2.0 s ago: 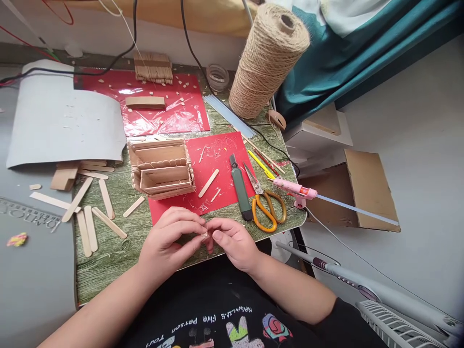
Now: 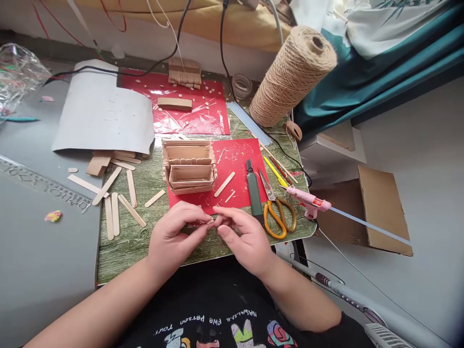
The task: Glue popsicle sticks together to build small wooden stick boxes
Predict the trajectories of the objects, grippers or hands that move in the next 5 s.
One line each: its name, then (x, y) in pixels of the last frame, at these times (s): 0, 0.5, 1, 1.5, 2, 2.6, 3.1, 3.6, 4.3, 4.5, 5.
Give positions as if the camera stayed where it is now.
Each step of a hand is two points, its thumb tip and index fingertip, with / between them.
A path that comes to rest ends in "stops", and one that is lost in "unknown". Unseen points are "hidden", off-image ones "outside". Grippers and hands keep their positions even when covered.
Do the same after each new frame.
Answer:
tiny cut wooden stick piece: (211, 221) (217, 227) (202, 222) (181, 212) (188, 215) stops
tiny cut wooden stick piece: (200, 206) (200, 206) (200, 206) (201, 208) (199, 213) (197, 219) (189, 216) (190, 216) (189, 217) (189, 216) hidden
left hand: (207, 225)/(209, 220) (214, 230)/(216, 231) (199, 224)/(200, 217) (181, 216)/(179, 212) (187, 218)/(191, 207) (185, 220)/(188, 217) (186, 218)/(187, 216) (186, 218)/(188, 215) (185, 218)/(188, 216) (185, 218)/(188, 216) (186, 222)/(191, 221)
right hand: (217, 230)/(212, 211) (224, 225)/(221, 231) (292, 196)/(296, 180) (203, 213)/(200, 209) (204, 213)/(200, 216) (201, 220)/(196, 219) (192, 216)/(188, 219) (192, 217)/(188, 218) (192, 217)/(189, 219) (192, 217)/(189, 220) (207, 230)/(201, 220)

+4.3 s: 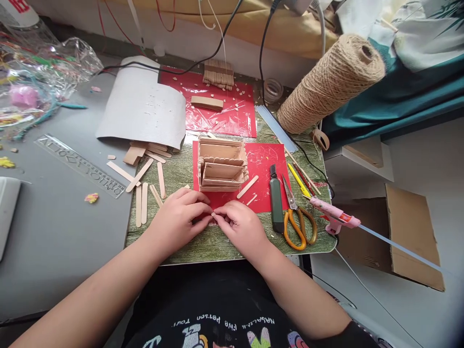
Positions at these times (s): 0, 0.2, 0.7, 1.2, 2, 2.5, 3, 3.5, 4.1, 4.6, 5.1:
pink hot glue gun: (336, 214) (336, 214) (336, 214) (337, 212) (298, 237) (257, 232) (255, 229) (253, 227) (254, 227) (248, 230) (246, 228)
left hand: (210, 215)/(212, 214) (210, 215)/(212, 213) (210, 219)/(215, 219) (214, 220)/(213, 219) (214, 220)/(217, 217) (214, 221)/(219, 217) (215, 217)/(219, 214) (215, 218)/(218, 215) (210, 222)/(221, 218) (202, 209)/(203, 210) (202, 211)/(205, 207)
right hand: (216, 215)/(213, 217) (216, 215)/(213, 218) (232, 230)/(227, 219) (338, 226)/(351, 221) (284, 243)/(279, 233) (250, 238)/(254, 240) (248, 235)/(250, 236) (247, 234)/(249, 235) (248, 234)/(250, 235) (243, 236)/(246, 237) (238, 231)/(241, 235)

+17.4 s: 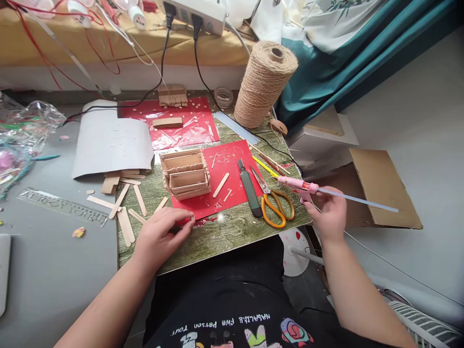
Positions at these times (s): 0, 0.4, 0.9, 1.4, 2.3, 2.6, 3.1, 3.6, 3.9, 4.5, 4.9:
tiny cut wooden stick piece: (193, 218) (194, 226) (194, 224) hidden hidden (194, 225) (192, 225) (192, 226) (191, 228) (193, 230) (198, 226)
tiny cut wooden stick piece: (193, 218) (194, 226) hidden hidden hidden hidden hidden (192, 226) (191, 228) (195, 227) (198, 226)
left hand: (189, 222)/(193, 218) (190, 229)/(195, 224) (192, 227)/(196, 221) (191, 231)/(195, 229) (191, 227)/(194, 224) (191, 227)/(193, 224) (186, 227)/(190, 225) (188, 229)/(194, 220) (193, 233)/(195, 229) (195, 236)/(195, 232) (183, 226)/(181, 217)

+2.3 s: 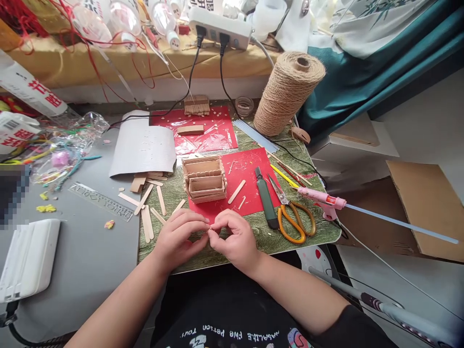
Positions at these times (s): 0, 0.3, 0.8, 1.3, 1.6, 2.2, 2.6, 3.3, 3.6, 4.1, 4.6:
popsicle stick box: (204, 179) (204, 179) (204, 179) (204, 179) (204, 179) (204, 179) (204, 179) (207, 180) (210, 194) (209, 194) (207, 192)
tiny cut wooden stick piece: hidden (209, 229) (208, 229) (208, 230) (207, 232) (208, 234) (214, 231) (224, 207) (231, 203) (218, 191) (211, 188)
tiny cut wooden stick piece: hidden hidden hidden (208, 230) (207, 232) (211, 232) (214, 231) (224, 207) (231, 203) (218, 191) (211, 188)
left hand: (207, 231)/(209, 228) (206, 230)/(209, 228) (201, 230)/(206, 229) (204, 232)/(210, 224) (208, 237)/(210, 234) (210, 240)/(210, 237) (199, 229)/(198, 220) (204, 201)/(190, 158) (200, 197)/(198, 176) (193, 191)/(193, 185) (192, 187)/(191, 174)
right hand: (210, 232)/(213, 233) (208, 234)/(212, 231) (208, 234)/(207, 236) (210, 236)/(208, 234) (212, 235)/(204, 229) (210, 239)/(202, 236) (216, 231)/(211, 228) (222, 211)/(222, 203) (226, 209)/(228, 200) (219, 196)/(216, 191) (216, 197)/(213, 190)

